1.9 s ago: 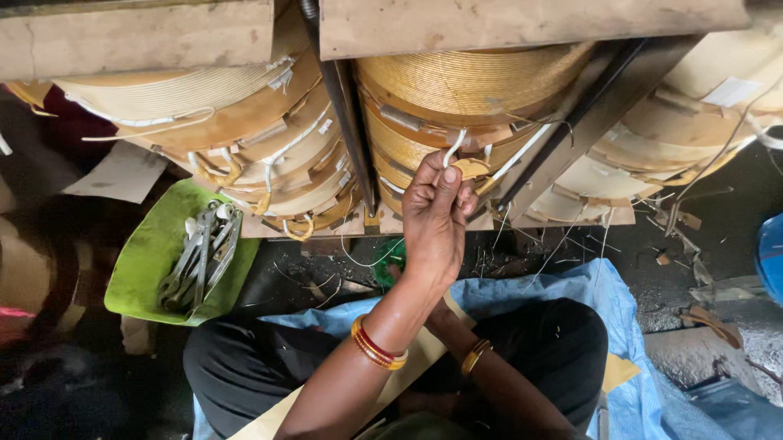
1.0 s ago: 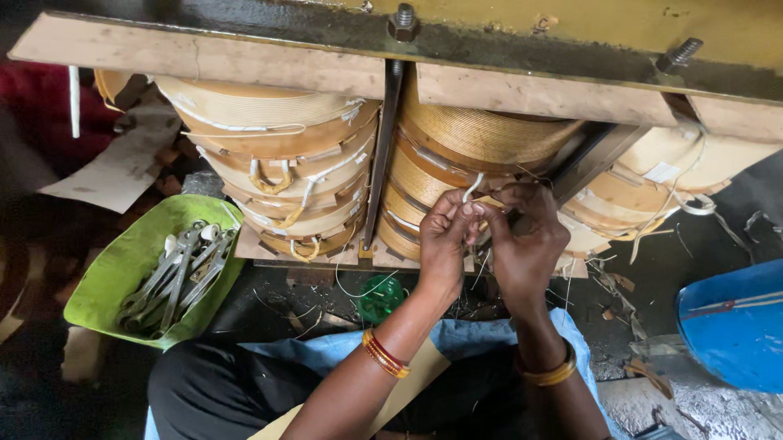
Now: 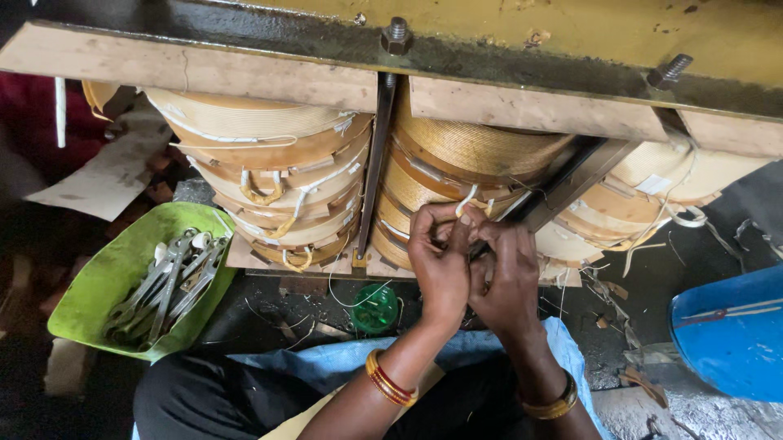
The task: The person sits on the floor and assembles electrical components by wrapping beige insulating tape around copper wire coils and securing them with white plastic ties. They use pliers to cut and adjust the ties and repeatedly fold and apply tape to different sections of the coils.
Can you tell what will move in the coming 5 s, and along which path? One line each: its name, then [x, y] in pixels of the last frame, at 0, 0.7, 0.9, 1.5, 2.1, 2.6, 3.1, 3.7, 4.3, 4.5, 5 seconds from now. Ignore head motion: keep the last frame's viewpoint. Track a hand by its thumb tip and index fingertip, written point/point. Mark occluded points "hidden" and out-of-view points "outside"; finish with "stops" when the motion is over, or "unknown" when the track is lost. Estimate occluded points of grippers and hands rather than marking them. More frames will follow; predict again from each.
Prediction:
long beige insulating paper sheet: [312, 418] [312, 418] [312, 418] [312, 418] [312, 418] [312, 418] [312, 418] [312, 418] outside outside outside
short beige paper tape strip: [473, 208] [468, 226] [470, 222] [468, 238] [486, 218] [487, 235] [493, 224] stops
left hand: [467, 219]/[464, 217] [471, 230]/[464, 209] [475, 233]/[465, 213] [464, 220]/[470, 207] [478, 219]/[479, 210] [484, 223]/[483, 203] [489, 234]/[487, 212] [490, 236]/[478, 231] [395, 387]/[385, 377] [412, 387]/[399, 387] [472, 411]/[458, 412]
right hand: [484, 256]/[485, 225] [482, 246]/[478, 211] [481, 237]/[478, 213] [488, 227]/[485, 215] [509, 211]/[521, 214] [502, 231]/[492, 206] [498, 217]/[488, 218] [463, 327]/[468, 315] [436, 357]/[443, 352] [473, 368]/[479, 368] [543, 418]/[538, 418]

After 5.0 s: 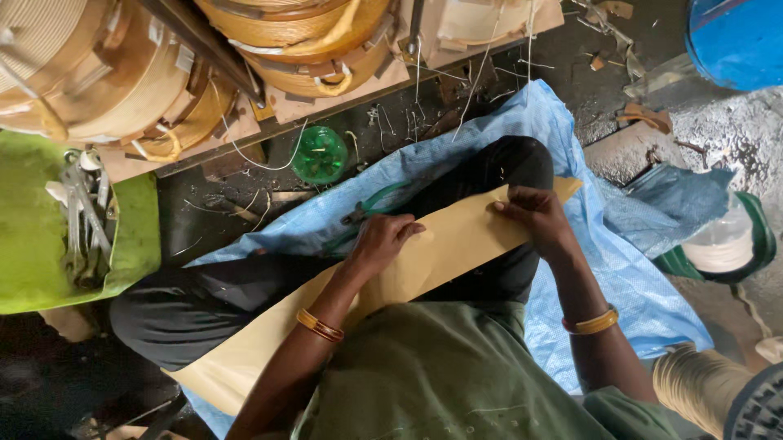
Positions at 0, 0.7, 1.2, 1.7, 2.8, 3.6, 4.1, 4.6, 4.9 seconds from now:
long beige insulating paper sheet: [336, 287] [289, 309] [296, 305] stops
folded beige paper tape strip: hidden [531, 201] [533, 212] [544, 212] [543, 218] [542, 216] [540, 213] [557, 211] [569, 203]
left hand: [422, 225]/[411, 230] [445, 217]/[434, 202] [501, 197]/[503, 190] [501, 196]/[514, 199] [506, 215]/[509, 206] [500, 216]/[521, 209] [514, 214]/[517, 205] [529, 218]/[522, 205] [513, 219]/[504, 208]
right hand: [499, 204]/[495, 205] [576, 195]/[570, 190] [570, 203]/[568, 197] [593, 211]/[580, 208] [585, 218]/[584, 214] [588, 216]/[576, 211] [573, 212]/[572, 209] [640, 178]/[663, 156] [523, 166]/[541, 134]

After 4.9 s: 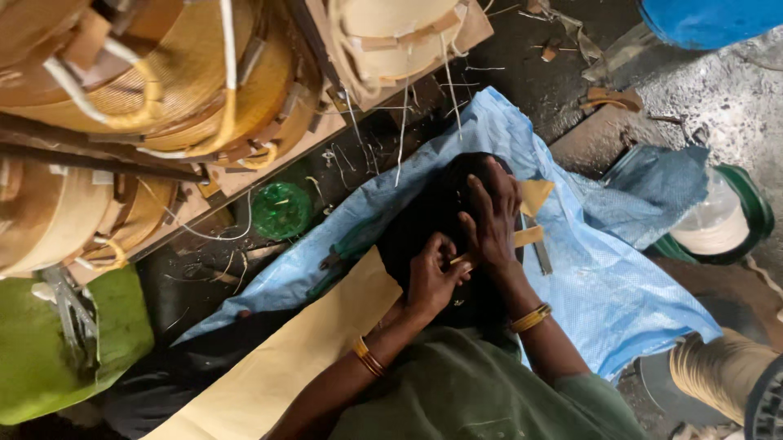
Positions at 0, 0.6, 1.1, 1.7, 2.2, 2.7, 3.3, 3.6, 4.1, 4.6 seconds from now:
folded beige paper tape strip: [520, 238] [307, 320] [249, 318] [269, 346] [201, 382] [238, 348] [369, 299] [483, 215] outside outside
left hand: [465, 263]/[454, 253] [285, 354]/[280, 328] [244, 366]/[248, 347] [236, 375]/[267, 356] [197, 397]/[201, 377] [208, 321]/[208, 301] [352, 248]/[349, 221] [473, 173]/[458, 125] outside outside
right hand: [456, 215]/[468, 179] [319, 242]/[300, 224] [250, 260]/[233, 235] [279, 279]/[257, 254] [260, 264]/[241, 237] [263, 271]/[220, 243] [415, 243]/[381, 238] [485, 166]/[465, 139] outside outside

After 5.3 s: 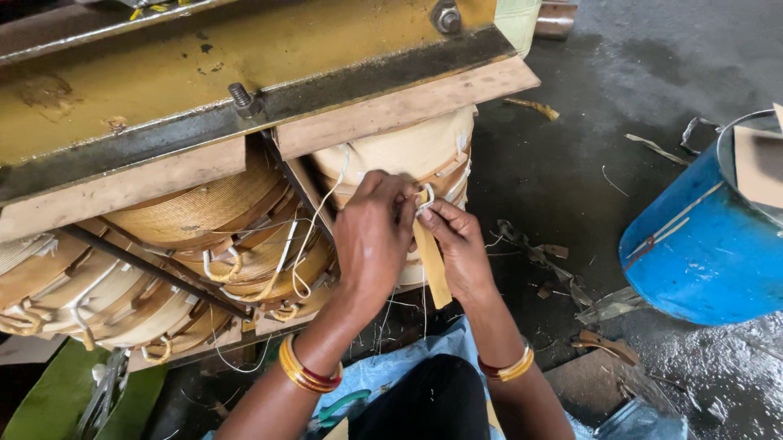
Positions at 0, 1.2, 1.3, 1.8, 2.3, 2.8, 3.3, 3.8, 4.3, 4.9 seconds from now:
folded beige paper tape strip: [431, 257] [425, 224] [425, 226] [446, 249] [413, 219] [357, 185] [387, 174] [384, 180] [387, 248] [398, 241]
left hand: [410, 199]/[407, 189] [408, 232]/[409, 214] [405, 230]/[404, 209] [410, 226]/[405, 216] [398, 229]/[390, 197] [390, 207]/[374, 205] [380, 221]/[377, 211] [397, 231]/[371, 203] [396, 231]/[379, 232] [378, 219]/[390, 242]
right hand: [423, 213]/[412, 213] [424, 211]/[413, 210] [422, 212]/[411, 212] [429, 234]/[419, 216] [406, 210]/[418, 219] [401, 214]/[379, 201] [394, 211]/[376, 193] [395, 206]/[377, 201] [387, 209]/[375, 203] [404, 212]/[392, 203]

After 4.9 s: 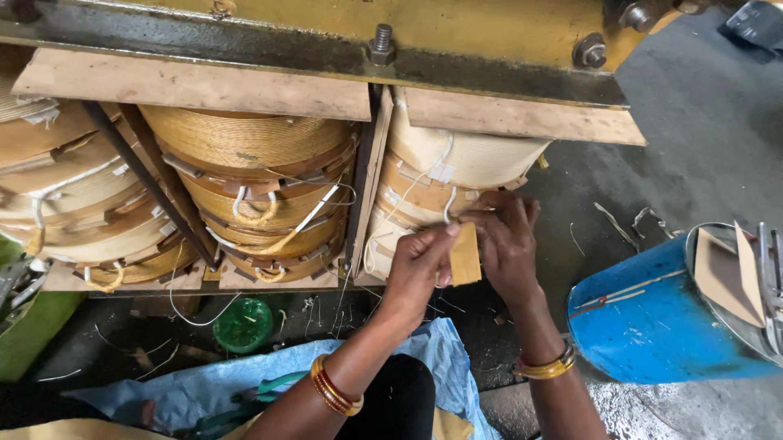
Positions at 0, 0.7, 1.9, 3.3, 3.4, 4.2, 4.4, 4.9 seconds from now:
folded beige paper tape strip: [464, 253] [447, 188] [445, 238] [470, 201] [465, 203] [440, 229] [437, 230] [444, 228]
left hand: [453, 227]/[455, 252] [451, 212]/[450, 219] [450, 243]/[435, 234] [451, 219]/[446, 205] [442, 222]/[446, 204] [435, 227]/[425, 221] [436, 228]/[424, 230] [438, 209]/[435, 225]
right hand: [476, 227]/[467, 215] [467, 217]/[492, 207] [459, 230]/[450, 217] [449, 231]/[462, 210] [448, 228]/[456, 217] [445, 228]/[447, 229] [441, 228]/[449, 227] [442, 234]/[451, 224]

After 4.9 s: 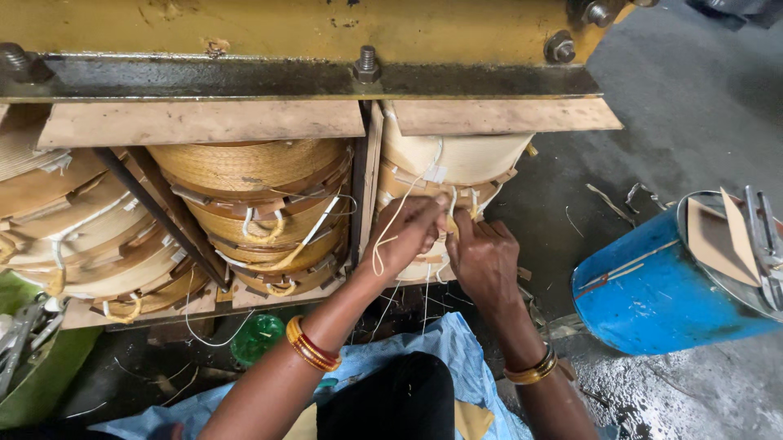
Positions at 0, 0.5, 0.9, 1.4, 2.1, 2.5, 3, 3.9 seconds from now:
folded beige paper tape strip: [451, 225] [481, 210] hidden hidden [448, 213] stops
left hand: [445, 208]/[442, 223] [463, 219]/[465, 209] [474, 211]/[470, 202] [466, 211]/[467, 204] [436, 209]/[444, 212] [435, 211]/[442, 212] [438, 213]/[444, 211] [444, 217]/[440, 210]
right hand: [450, 231]/[457, 220] [472, 225]/[483, 235] [455, 250]/[463, 243] [231, 352]/[229, 318] [301, 348]/[302, 322] [422, 382]/[422, 347] [443, 214]/[460, 197] [457, 261]/[447, 233]

